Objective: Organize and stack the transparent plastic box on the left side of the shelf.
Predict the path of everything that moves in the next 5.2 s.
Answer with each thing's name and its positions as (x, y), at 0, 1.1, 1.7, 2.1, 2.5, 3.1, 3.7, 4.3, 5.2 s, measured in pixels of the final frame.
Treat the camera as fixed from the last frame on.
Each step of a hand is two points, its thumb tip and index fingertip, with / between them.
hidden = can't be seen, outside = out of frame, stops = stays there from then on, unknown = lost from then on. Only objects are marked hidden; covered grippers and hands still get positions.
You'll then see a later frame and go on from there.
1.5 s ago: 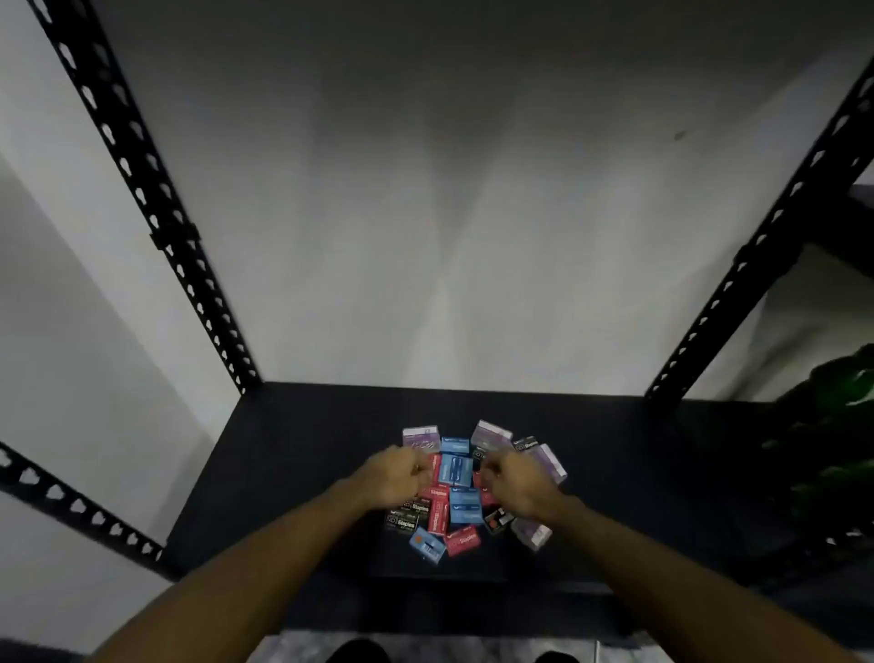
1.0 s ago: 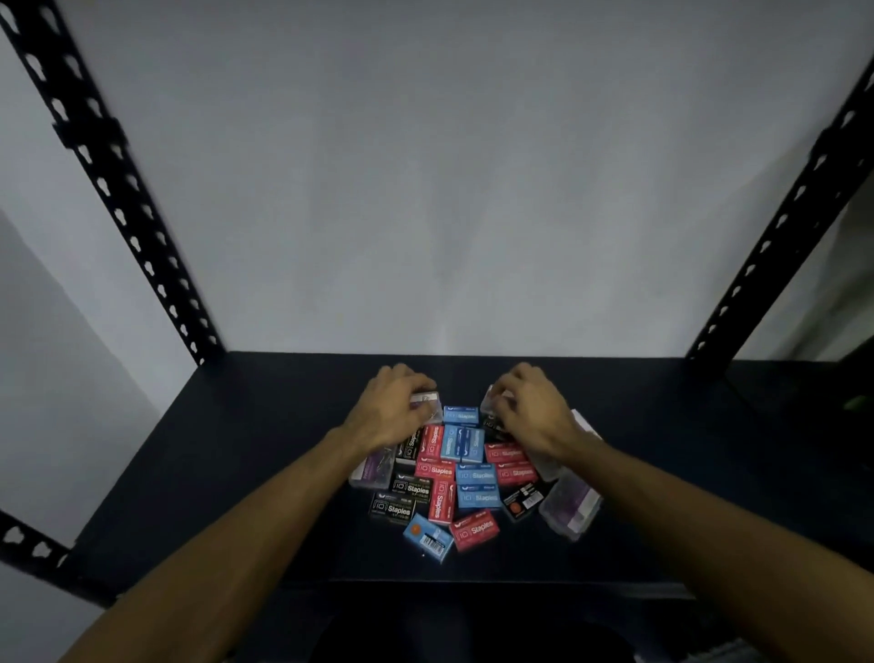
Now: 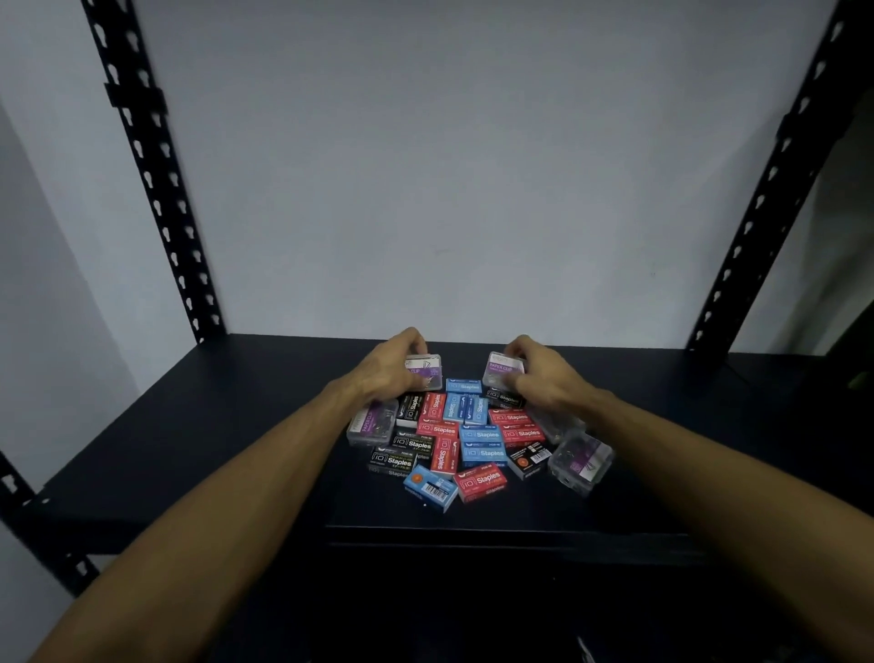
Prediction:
clear plastic box with purple label: (423, 370) (303, 361) (252, 373) stops
clear plastic box with purple label: (503, 370) (380, 354) (318, 364) stops
clear plastic box with purple label: (371, 422) (371, 422) (371, 422) (371, 422) (371, 422) (371, 422) (384, 411) (413, 384) (430, 387)
clear plastic box with purple label: (553, 424) (553, 424) (553, 424) (553, 424) (553, 424) (553, 424) (540, 407) (525, 402) (500, 393)
left hand: (428, 380)/(422, 357) (296, 374)/(311, 346) (247, 386)/(260, 359) (253, 382)/(259, 346) (274, 326)/(272, 308) (398, 394)/(388, 373) (398, 415)/(372, 392) (416, 401)/(418, 356) (433, 393)/(440, 363)
right hand: (501, 375)/(507, 358) (390, 358)/(380, 332) (331, 365)/(316, 346) (318, 369)/(312, 337) (376, 343)/(375, 322) (506, 375)/(507, 369) (529, 414)/(545, 395) (520, 387)/(526, 363) (488, 400)/(488, 359)

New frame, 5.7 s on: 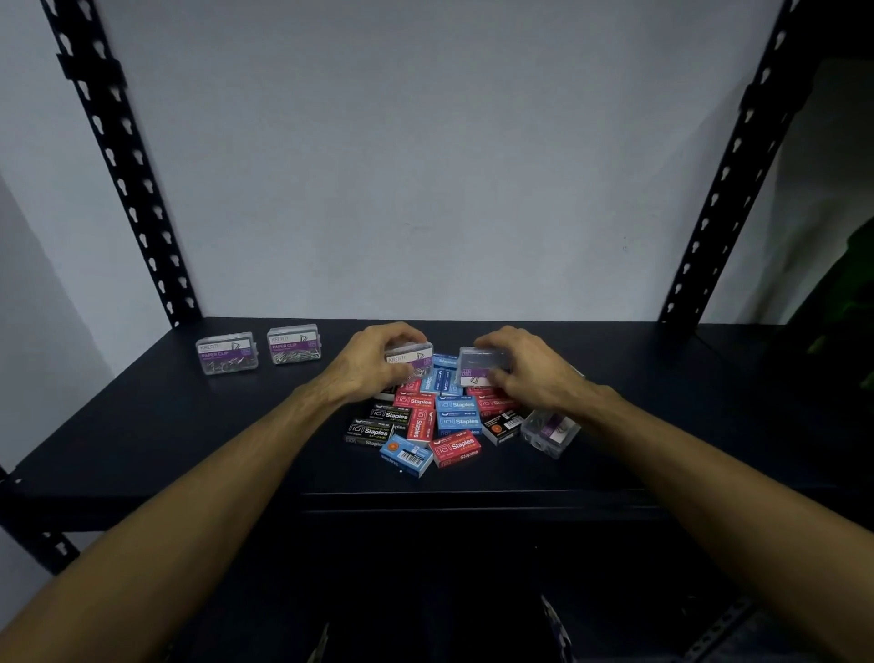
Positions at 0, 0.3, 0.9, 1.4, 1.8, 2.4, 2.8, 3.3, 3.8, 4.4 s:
clear plastic box with purple label: (408, 360) (408, 360) (402, 362) (247, 363) (242, 394) (223, 380) (211, 380) (209, 378) (219, 378) (219, 378)
clear plastic box with purple label: (482, 366) (485, 366) (484, 364) (330, 341) (321, 378) (305, 363) (286, 370) stops
left hand: (412, 368)/(420, 338) (410, 374)/(422, 338) (402, 379)/(409, 342) (250, 386)/(260, 346) (242, 408)/(257, 373) (228, 396)/(235, 363) (216, 390)/(221, 354) (216, 389)/(220, 350) (288, 330)/(286, 301) (523, 380)/(521, 351)
right hand: (487, 370)/(478, 338) (491, 368)/(480, 338) (495, 380)/(490, 344) (349, 347)/(344, 320) (324, 374)/(311, 348) (316, 374)/(310, 354) (297, 367)/(285, 345) (292, 362)/(278, 339) (353, 344)/(353, 319) (568, 356)/(571, 341)

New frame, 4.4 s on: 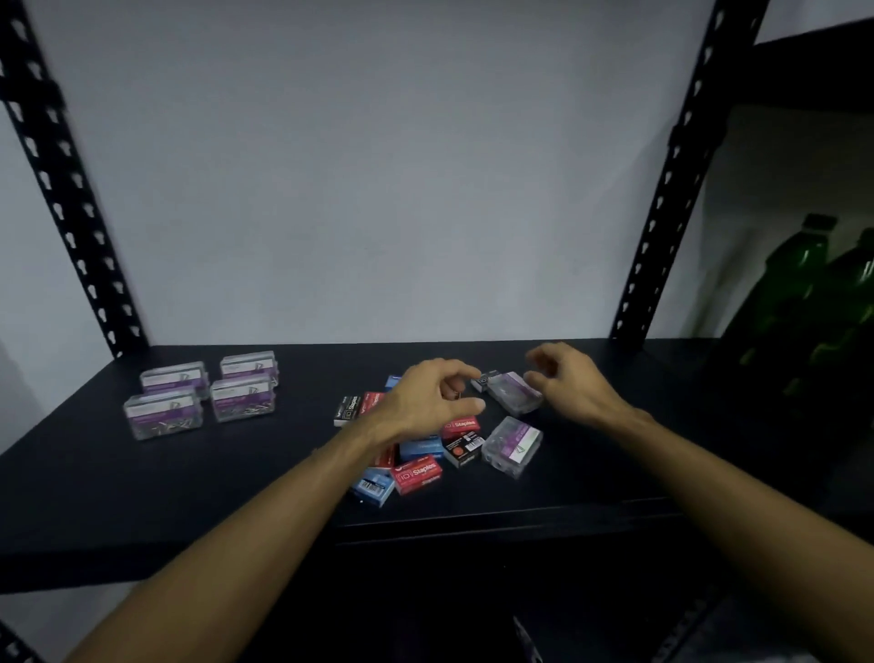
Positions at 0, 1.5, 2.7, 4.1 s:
clear plastic box with purple label: (511, 446) (491, 408) (183, 441) (193, 438)
clear plastic box with purple label: (513, 392) (529, 382) (268, 424) (247, 426)
left hand: (483, 401)/(480, 373) (494, 426)/(511, 383) (159, 452)/(173, 410) (163, 442)/(180, 407)
right hand: (526, 376)/(529, 360) (525, 404)/(527, 378) (268, 443)/(259, 410) (248, 437)/(243, 398)

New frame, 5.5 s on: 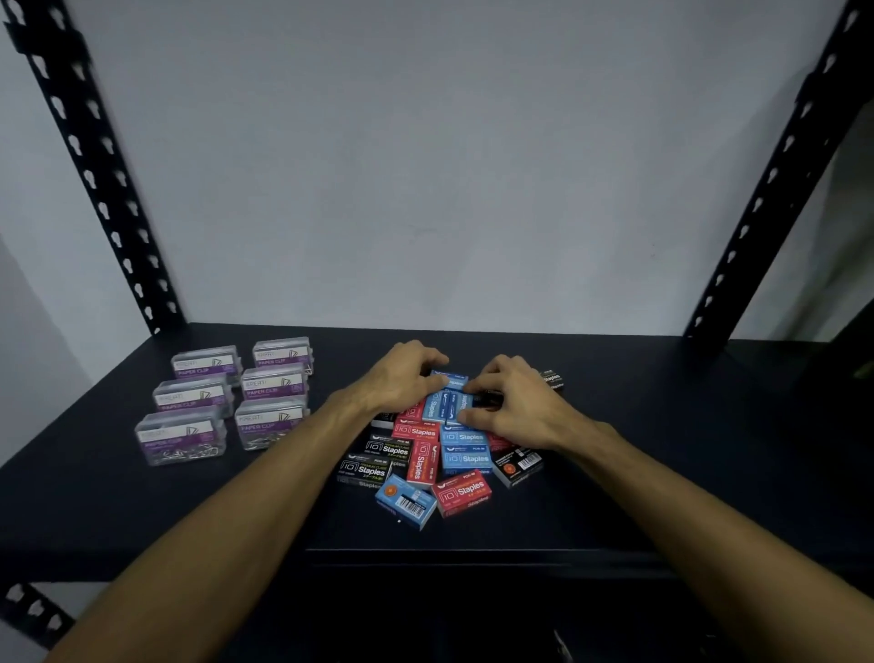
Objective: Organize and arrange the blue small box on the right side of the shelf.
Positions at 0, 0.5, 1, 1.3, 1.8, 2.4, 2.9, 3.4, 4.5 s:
small blue staples box: (449, 379) (443, 376) (444, 376) (484, 357) (596, 382) (618, 381) stops
small blue staples box: (459, 406) (460, 404) (473, 398) (544, 378) (673, 393) stops
left hand: (448, 376)/(447, 354) (446, 379)/(443, 367) (441, 374)/(445, 361) (474, 358)/(483, 345) (586, 380)/(595, 367) (597, 378)/(612, 371) (613, 374)/(613, 341) (541, 345)/(543, 331) (434, 406)/(453, 375)
right hand: (458, 411)/(462, 382) (456, 410)/(467, 387) (474, 393)/(470, 380) (551, 381)/(548, 364) (677, 396)/(669, 377) (685, 395)/(673, 377) (677, 396)/(677, 368) (619, 366)/(619, 350) (467, 441)/(467, 424)

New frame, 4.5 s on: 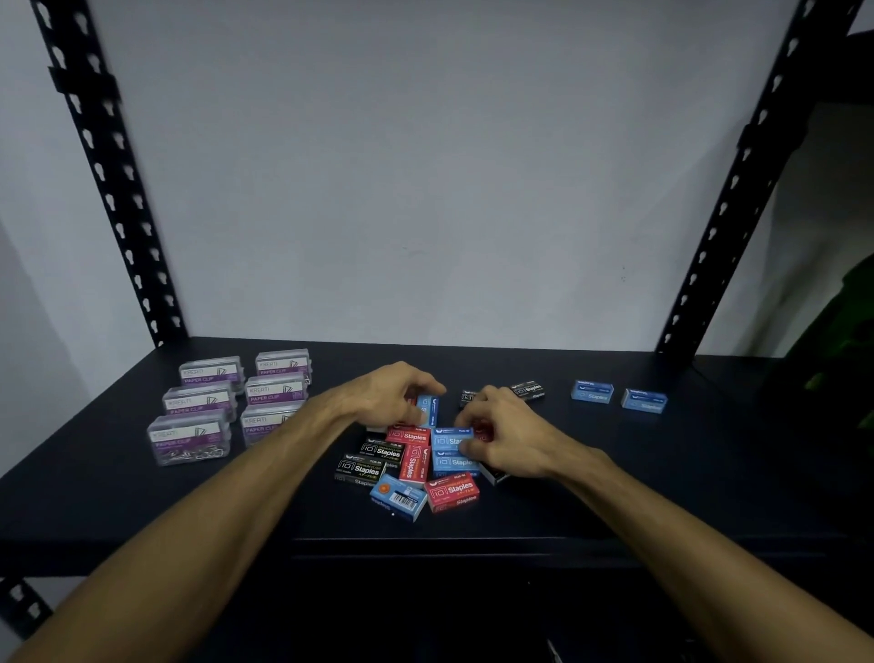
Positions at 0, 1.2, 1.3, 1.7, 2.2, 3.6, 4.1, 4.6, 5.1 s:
small blue staples box: (427, 409) (436, 397) (446, 395) (515, 391) (594, 407) hidden (597, 410) stops
small blue staples box: (452, 440) (470, 415) (483, 409) (581, 404) (657, 421) stops
left hand: (425, 412)/(443, 384) (429, 396)/(436, 388) (438, 395)/(444, 386) (510, 394)/(513, 384) (587, 407)/(589, 393) (480, 389)/(481, 375) (409, 450)/(414, 426) (399, 512)/(407, 484) (401, 470)/(411, 466)
right hand: (455, 443)/(455, 428) (483, 409)/(473, 403) (495, 404)/(485, 395) (597, 403)/(586, 395) (677, 417)/(661, 413) (560, 394)/(558, 385) (462, 437)/(458, 428) (455, 453)/(450, 439) (458, 462)/(456, 452)

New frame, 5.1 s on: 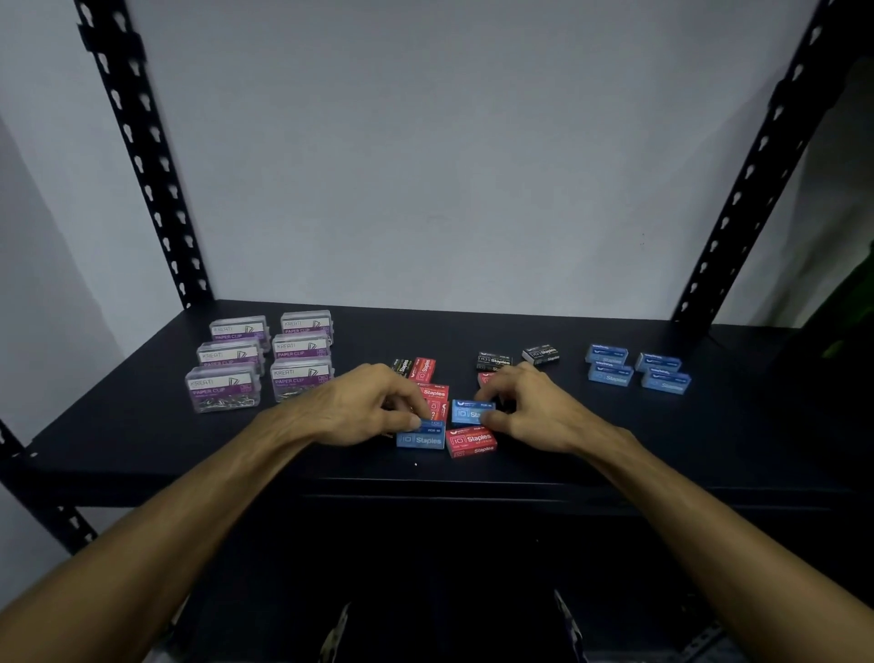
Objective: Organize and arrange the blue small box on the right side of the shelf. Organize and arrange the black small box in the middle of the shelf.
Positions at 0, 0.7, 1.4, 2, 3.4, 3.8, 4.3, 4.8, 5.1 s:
small blue staples box: (472, 411) (474, 406) (612, 394) (683, 407) hidden hidden hidden hidden hidden
small blue staples box: (421, 435) (425, 427) (554, 375) (616, 394) stops
small black staples box: (493, 361) (493, 361) (493, 361) (493, 361) (493, 361) (495, 364) (500, 360) (499, 360) (476, 346)
left hand: (421, 419)/(431, 417) (428, 423)/(439, 410) (547, 374)/(559, 367) (610, 392)/(621, 380) (512, 346)/(513, 333) (499, 359)/(501, 357) (499, 364)/(503, 348) (496, 361)/(504, 353) (469, 348)/(478, 341)
right hand: (475, 415)/(473, 407) (479, 407)/(469, 398) (620, 397)/(614, 391) (693, 408)/(686, 405) (576, 336)/(560, 329) (553, 347)/(529, 334) (543, 356)/(535, 335) (548, 356)/(539, 354) (541, 348)/(530, 346)

